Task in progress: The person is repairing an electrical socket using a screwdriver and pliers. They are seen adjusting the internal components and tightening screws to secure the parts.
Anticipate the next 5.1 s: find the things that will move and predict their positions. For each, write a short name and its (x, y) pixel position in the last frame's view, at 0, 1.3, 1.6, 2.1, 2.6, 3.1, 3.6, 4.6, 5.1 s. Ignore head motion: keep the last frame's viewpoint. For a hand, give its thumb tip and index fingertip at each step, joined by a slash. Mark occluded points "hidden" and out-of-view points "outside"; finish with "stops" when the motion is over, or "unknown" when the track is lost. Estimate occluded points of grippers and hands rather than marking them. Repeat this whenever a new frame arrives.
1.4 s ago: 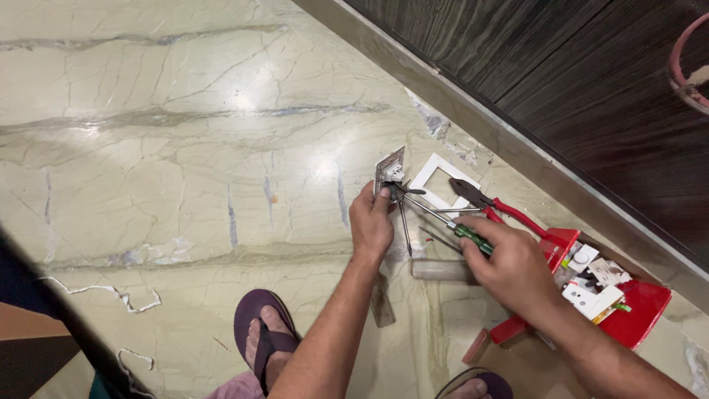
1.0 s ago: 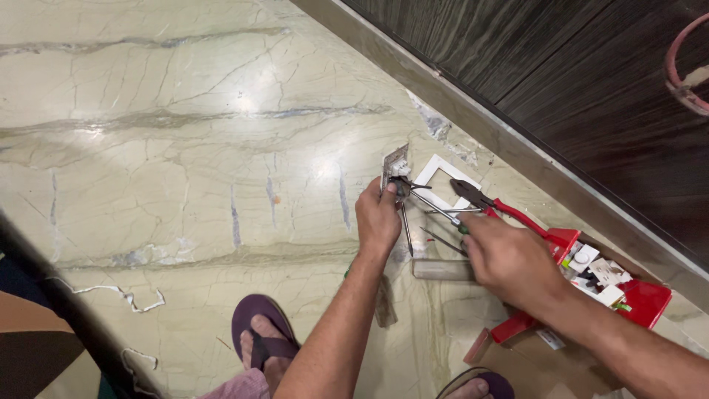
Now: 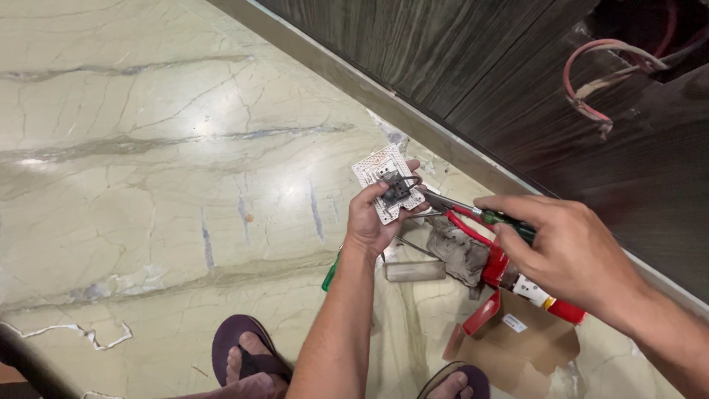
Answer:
white socket plate with black module: (390, 185) (371, 178) (366, 176) (335, 183) stops
dark green screwdriver handle: (504, 223) (440, 206) (454, 206) (457, 229) (458, 211) (424, 211) (459, 199) (435, 231) (464, 219)
steel screwdriver shaft: (449, 201) (394, 191) (396, 187) (417, 205) (424, 176) (425, 163) (426, 147) hidden hidden
left hand: (384, 183)/(411, 163) (370, 185)/(397, 157) (366, 181)/(392, 155) (330, 184)/(327, 185) (348, 157)/(357, 154) (368, 149)/(383, 164) (450, 179)/(446, 178) (335, 143)/(348, 149) (387, 231)/(392, 230)
right hand: (492, 226)/(480, 197) (451, 224)/(435, 199) (459, 216)/(443, 190) (458, 233)/(447, 228) (462, 219)/(452, 208) (426, 215)/(433, 216) (451, 201)/(456, 195) (439, 239)/(438, 251) (463, 225)/(466, 237)

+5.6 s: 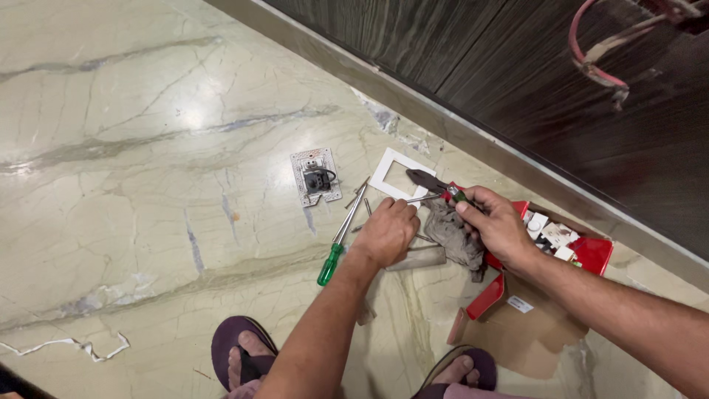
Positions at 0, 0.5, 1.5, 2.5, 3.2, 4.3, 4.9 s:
dark green screwdriver handle: (460, 199) (490, 176) (493, 165) (499, 175) (521, 144) stops
steel screwdriver shaft: (424, 237) (411, 174) (458, 153) (466, 167) (384, 122) (472, 138) (476, 139)
left hand: (403, 236)/(408, 230) (382, 171)/(401, 167) (422, 153)/(439, 144) (433, 167)/(448, 168) (361, 126)/(367, 123) (437, 144)/(452, 129) (445, 149)/(461, 132)
right hand: (457, 204)/(454, 208) (484, 182)/(482, 167) (490, 170)/(487, 153) (489, 178)/(486, 173) (511, 152)/(503, 135) (506, 149)/(501, 134) (512, 147)/(513, 131)

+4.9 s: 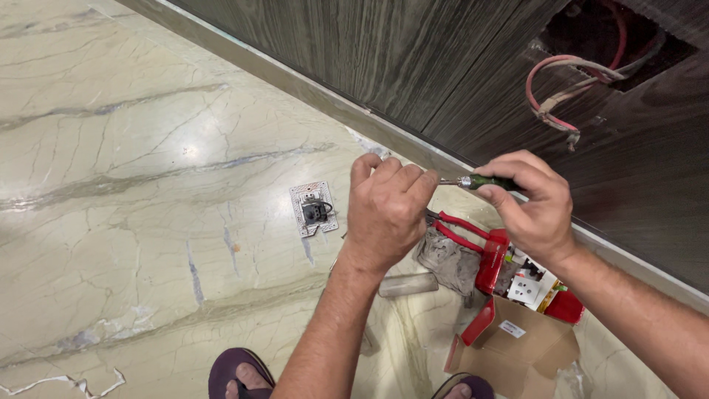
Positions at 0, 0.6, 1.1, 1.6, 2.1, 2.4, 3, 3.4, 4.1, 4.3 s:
dark green screwdriver handle: (491, 183) (490, 188) (486, 193) (469, 179) (414, 202) (412, 219) (432, 207) (414, 218) (421, 232) (420, 215)
steel screwdriver shaft: (446, 182) (446, 187) (448, 192) (433, 130) (443, 165) (450, 189) (482, 166) (460, 184) (464, 199) (472, 192)
left hand: (421, 190)/(434, 176) (414, 194)/(436, 182) (417, 199)/(439, 188) (420, 174)/(394, 146) (420, 207)/(419, 203) (421, 228)/(419, 230) (445, 218)/(437, 207) (430, 231)/(436, 226) (423, 232)/(411, 254) (428, 224)/(420, 226)
right hand: (481, 187)/(481, 174) (482, 193)/(483, 178) (480, 197)/(488, 185) (477, 184)/(467, 181) (449, 190)/(444, 161) (445, 185)/(435, 189) (445, 200)/(440, 191) (435, 219)/(428, 204) (451, 210)/(445, 209) (455, 199)/(449, 197)

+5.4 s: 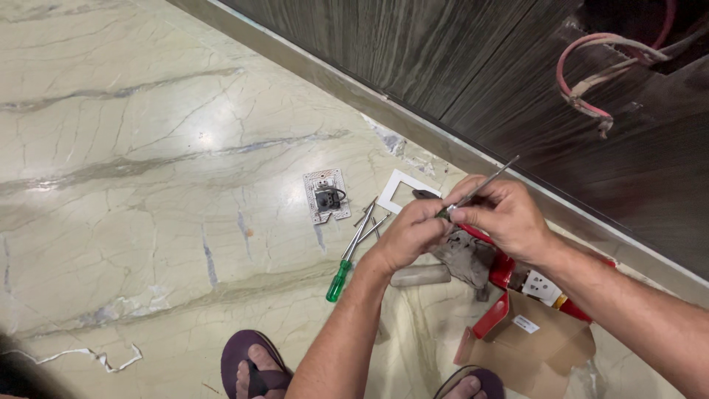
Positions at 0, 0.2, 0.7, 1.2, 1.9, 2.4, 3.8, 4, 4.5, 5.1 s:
white socket plate with black module: (327, 196) (327, 196) (327, 196) (327, 196) (334, 190) (356, 163) (377, 155) (370, 156) (378, 159) (361, 164)
dark green screwdriver handle: (443, 213) (441, 212) (442, 239) (474, 235) (456, 233) (512, 229) (503, 217) (504, 213) (499, 200) (466, 205)
steel screwdriver shaft: (486, 181) (480, 177) (474, 195) (460, 168) (425, 203) (429, 199) (435, 181) (439, 181) (449, 179) (416, 185)
left hand: (445, 224)/(447, 232) (438, 227)/(440, 233) (440, 235)/(442, 250) (319, 211)/(304, 207) (334, 200)/(346, 174) (357, 163)/(388, 127) (394, 165)/(411, 142) (385, 159)/(410, 139) (389, 175)/(403, 131) (387, 190)/(385, 126)
right hand: (456, 213)/(450, 205) (462, 213)/(453, 198) (457, 228)/(451, 224) (468, 195)/(456, 202) (448, 234)/(430, 223) (483, 239)/(468, 202) (484, 218)/(468, 193) (482, 214)/(467, 189) (493, 203)/(481, 192) (468, 215)/(447, 194)

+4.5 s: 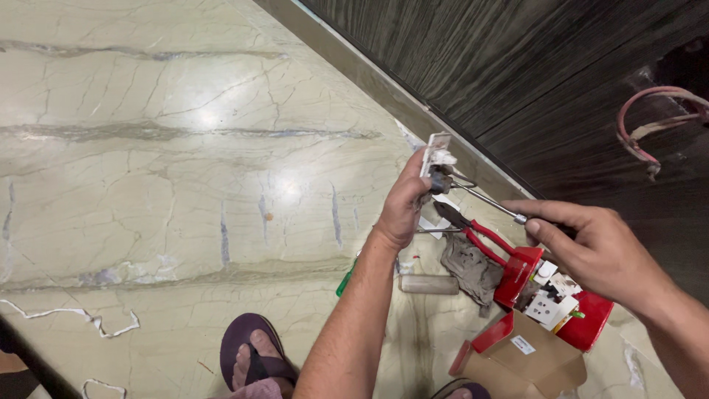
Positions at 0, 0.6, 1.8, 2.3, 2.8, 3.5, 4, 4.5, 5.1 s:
white socket plate with black module: (439, 166) (427, 170) (424, 170) (411, 167) (404, 176) (410, 182) (415, 181) (420, 179) (414, 184)
dark green screwdriver handle: (530, 223) (510, 223) hidden hidden (516, 231) (517, 232) (523, 238) (498, 232) (492, 240)
steel screwdriver shaft: (482, 196) (461, 197) (459, 196) (459, 183) (463, 198) (461, 200) (464, 207) (455, 210) (453, 217)
left hand: (424, 184)/(441, 144) (424, 198)/(427, 136) (437, 199)/(409, 136) (416, 190)/(390, 140) (405, 196)/(395, 143) (398, 188)/(422, 146) (407, 194)/(432, 149) (410, 198)/(436, 167) (405, 191)/(436, 173)
right hand: (525, 225)/(512, 213) (510, 234)/(492, 210) (511, 243)/(481, 207) (513, 225)/(491, 202) (509, 232)/(495, 210) (506, 234)/(492, 209) (507, 236)/(493, 212) (505, 237)/(490, 219) (490, 239)/(470, 231)

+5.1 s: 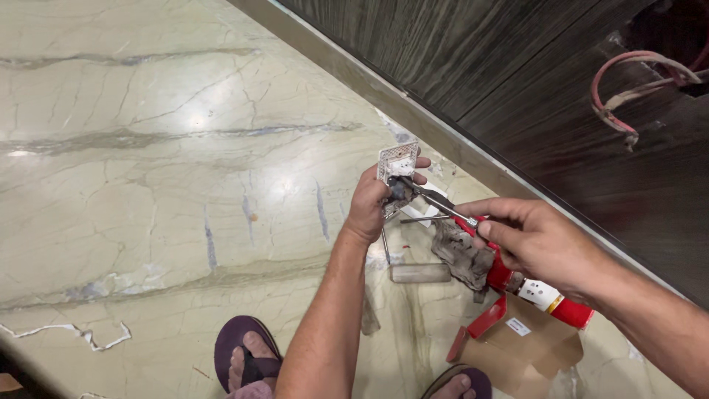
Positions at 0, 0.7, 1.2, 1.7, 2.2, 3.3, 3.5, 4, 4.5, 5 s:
dark green screwdriver handle: (481, 226) (483, 223) (484, 220) (477, 214) (487, 220) (486, 219) (488, 224) (480, 218) (486, 210) (492, 205)
steel screwdriver shaft: (441, 206) (430, 198) (443, 200) (439, 197) (442, 197) (442, 199) (437, 195) (432, 195) (439, 193) (439, 191)
right hand: (478, 226)/(459, 219) (497, 240)/(457, 203) (484, 227)/(479, 225) (483, 229)/(475, 201) (479, 217)/(458, 195) (491, 230)/(482, 203) (491, 230)/(460, 216) (481, 243)/(460, 205) (476, 217)/(489, 206) (484, 212)/(491, 198)

